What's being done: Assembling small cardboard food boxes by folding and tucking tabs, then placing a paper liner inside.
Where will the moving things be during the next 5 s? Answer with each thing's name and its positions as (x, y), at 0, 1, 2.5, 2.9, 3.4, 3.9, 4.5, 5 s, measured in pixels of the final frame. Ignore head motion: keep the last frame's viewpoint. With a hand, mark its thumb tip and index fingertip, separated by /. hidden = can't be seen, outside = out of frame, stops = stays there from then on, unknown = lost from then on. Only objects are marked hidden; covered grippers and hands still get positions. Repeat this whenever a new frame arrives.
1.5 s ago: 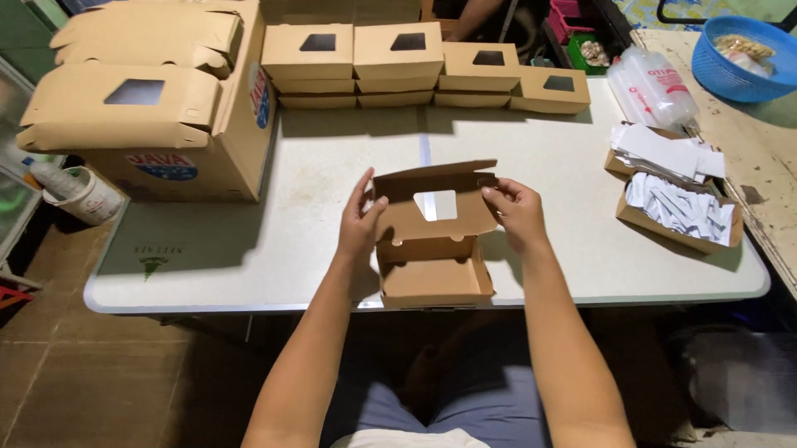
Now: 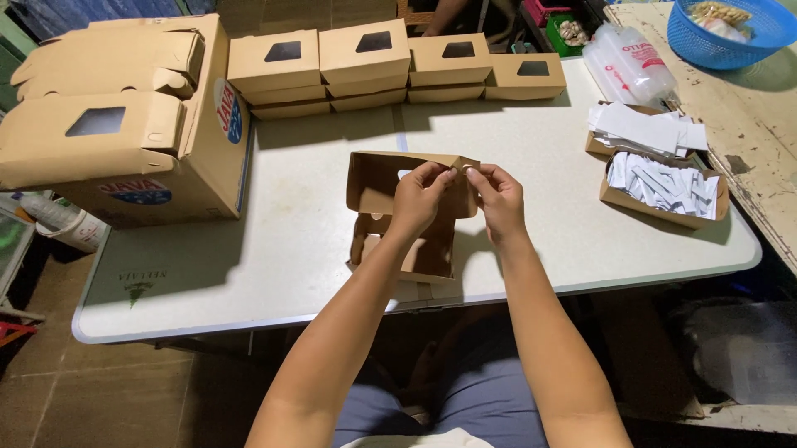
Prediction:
left hand: (451, 173)/(453, 170) (451, 172)/(453, 174) (448, 201)/(460, 170) (427, 192)/(437, 170) (354, 202)/(348, 175) (361, 212)/(350, 180) (355, 202)/(371, 195) (347, 197)/(345, 192)
right hand: (465, 171)/(466, 169) (458, 174)/(464, 174) (462, 173)/(465, 165) (465, 176)/(463, 163) (463, 173)/(464, 162) (465, 170)/(461, 167) (457, 161)/(460, 157) (522, 155)/(533, 144)

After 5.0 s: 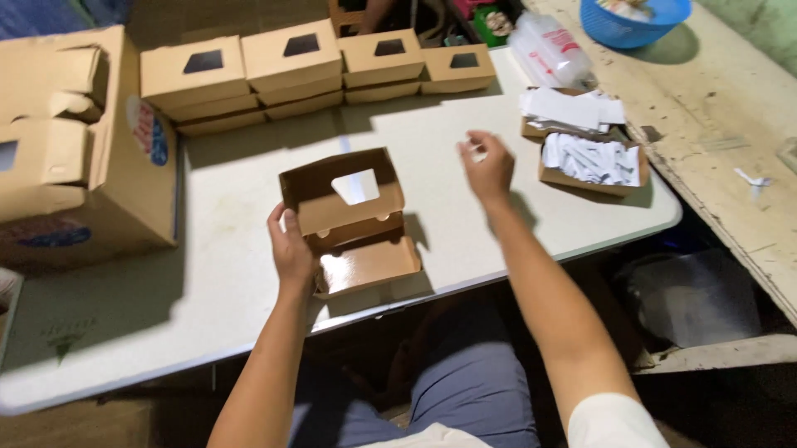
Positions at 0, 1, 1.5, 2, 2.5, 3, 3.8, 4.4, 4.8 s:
white paper liner: hidden (557, 105) (560, 102) (561, 91) (455, 122) (337, 263) (354, 256) stops
right hand: (461, 144)/(469, 132) (571, 112)/(567, 117) (560, 107)/(553, 101) (573, 100)/(568, 92) (475, 130)/(465, 123) (343, 271)/(343, 267) (482, 174)/(480, 156) (605, 166)/(614, 163) (612, 161)/(616, 150)

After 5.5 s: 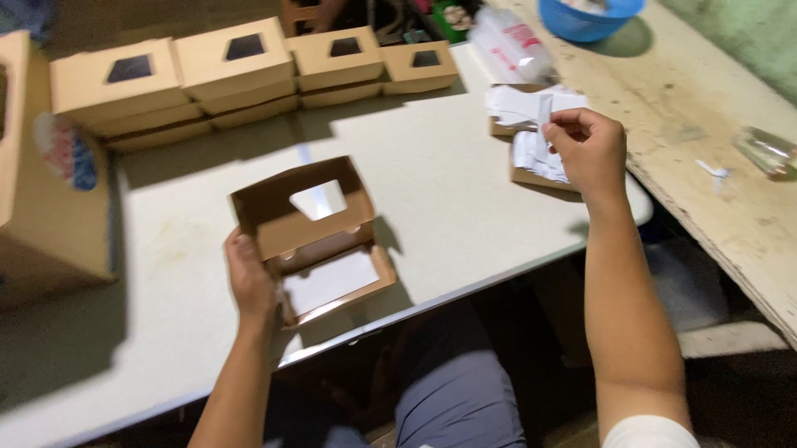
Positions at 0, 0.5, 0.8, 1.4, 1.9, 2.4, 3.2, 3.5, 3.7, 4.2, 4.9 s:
brown cardboard food box with window: (315, 244) (313, 242) (313, 242) (323, 237) (332, 242) (340, 260) (338, 258) (332, 259) (328, 261) (328, 254) (321, 253)
small narrow white sachet: (544, 122) (334, 271) (344, 279) (344, 279) (344, 279) hidden hidden hidden hidden hidden hidden
left hand: (238, 239)/(246, 227) (237, 239)/(245, 223) (232, 239)/(242, 226) (251, 230)/(260, 215) (264, 262)/(264, 225) (268, 297)/(280, 259) (287, 302)/(286, 297) (320, 318)/(267, 262) (363, 306)/(366, 268) (360, 269)/(373, 245) (353, 276)/(364, 249)
right hand: (548, 132)/(553, 118) (363, 274)/(353, 263) (369, 197)/(383, 185) (371, 208)/(367, 183) (382, 221)/(373, 195) (405, 242)/(382, 222) (373, 286)/(346, 254) (369, 303)/(341, 239) (399, 285)/(402, 218) (389, 269)/(382, 258) (391, 265)/(382, 257)

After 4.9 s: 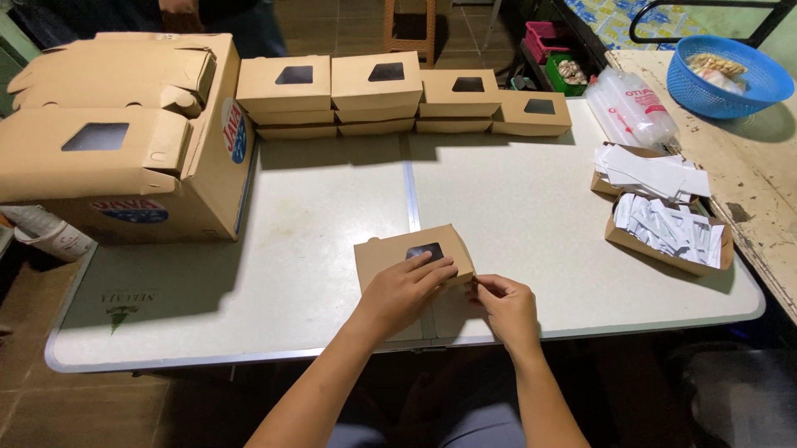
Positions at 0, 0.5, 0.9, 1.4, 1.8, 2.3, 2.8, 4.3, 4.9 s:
brown cardboard food box with window: (412, 261) (409, 260) (410, 259) (406, 259) (406, 259) (411, 249) (478, 103) (468, 80) (468, 80)
left hand: (437, 289)/(454, 267) (422, 284)/(447, 260) (425, 286)/(449, 267) (417, 274)/(423, 258) (370, 271)/(351, 260) (371, 268)/(359, 243) (376, 275)/(378, 260) (380, 276)/(386, 268) (370, 278)/(378, 274)
right hand: (472, 289)/(465, 279) (464, 284)/(459, 274) (463, 285)/(461, 274) (451, 270)/(461, 262) (445, 269)/(455, 261) (452, 266)/(459, 257) (525, 121)/(530, 121) (398, 211)/(398, 193) (198, 212)/(181, 190)

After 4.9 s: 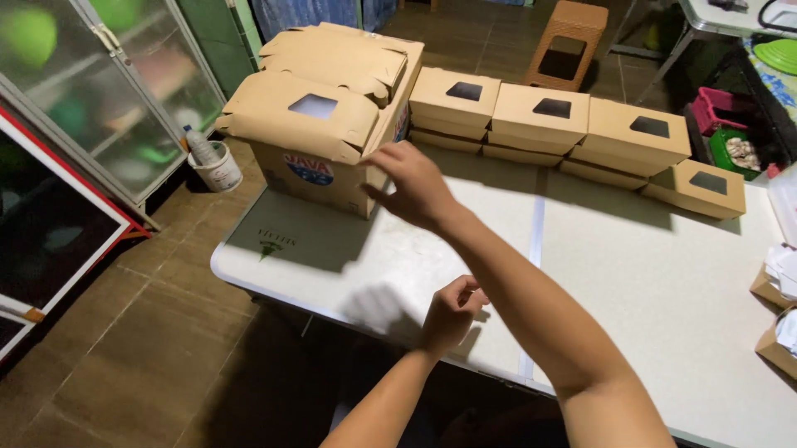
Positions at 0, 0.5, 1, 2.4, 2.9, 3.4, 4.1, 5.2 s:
right hand: (365, 188)/(362, 167) (555, 299)/(553, 284) (575, 318)/(574, 310) unknown

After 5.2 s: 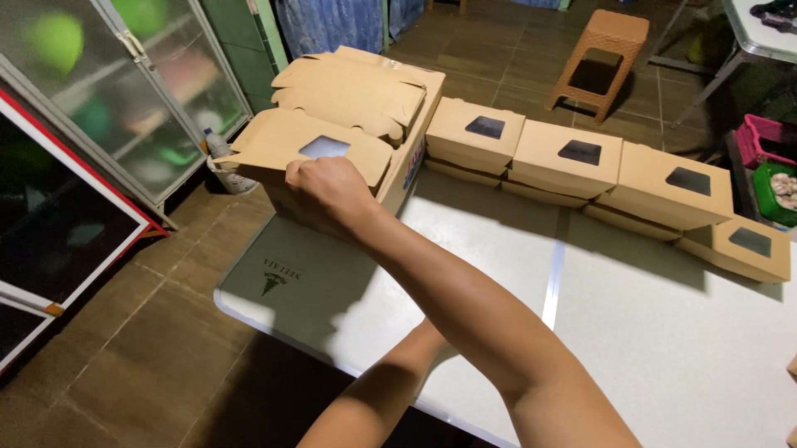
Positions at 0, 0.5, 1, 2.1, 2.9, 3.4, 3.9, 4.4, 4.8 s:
flat cardboard box blank with window: (305, 152) (291, 139) (530, 77) (558, 376) (559, 382) stops
left hand: (467, 297)/(467, 295) (472, 306)/(467, 306) (486, 305)/(490, 301) (510, 285)/(503, 266) (511, 288)/(510, 275) (516, 285)/(513, 276) (524, 284)/(518, 281) stops
right hand: (308, 184)/(311, 181) (302, 148)/(302, 148) (741, 44)/(775, 32) (567, 285)/(568, 271) (528, 292)/(535, 283) (528, 292)/(524, 291) (535, 289)/(526, 282) (525, 296)/(523, 285) (526, 290)/(522, 289)

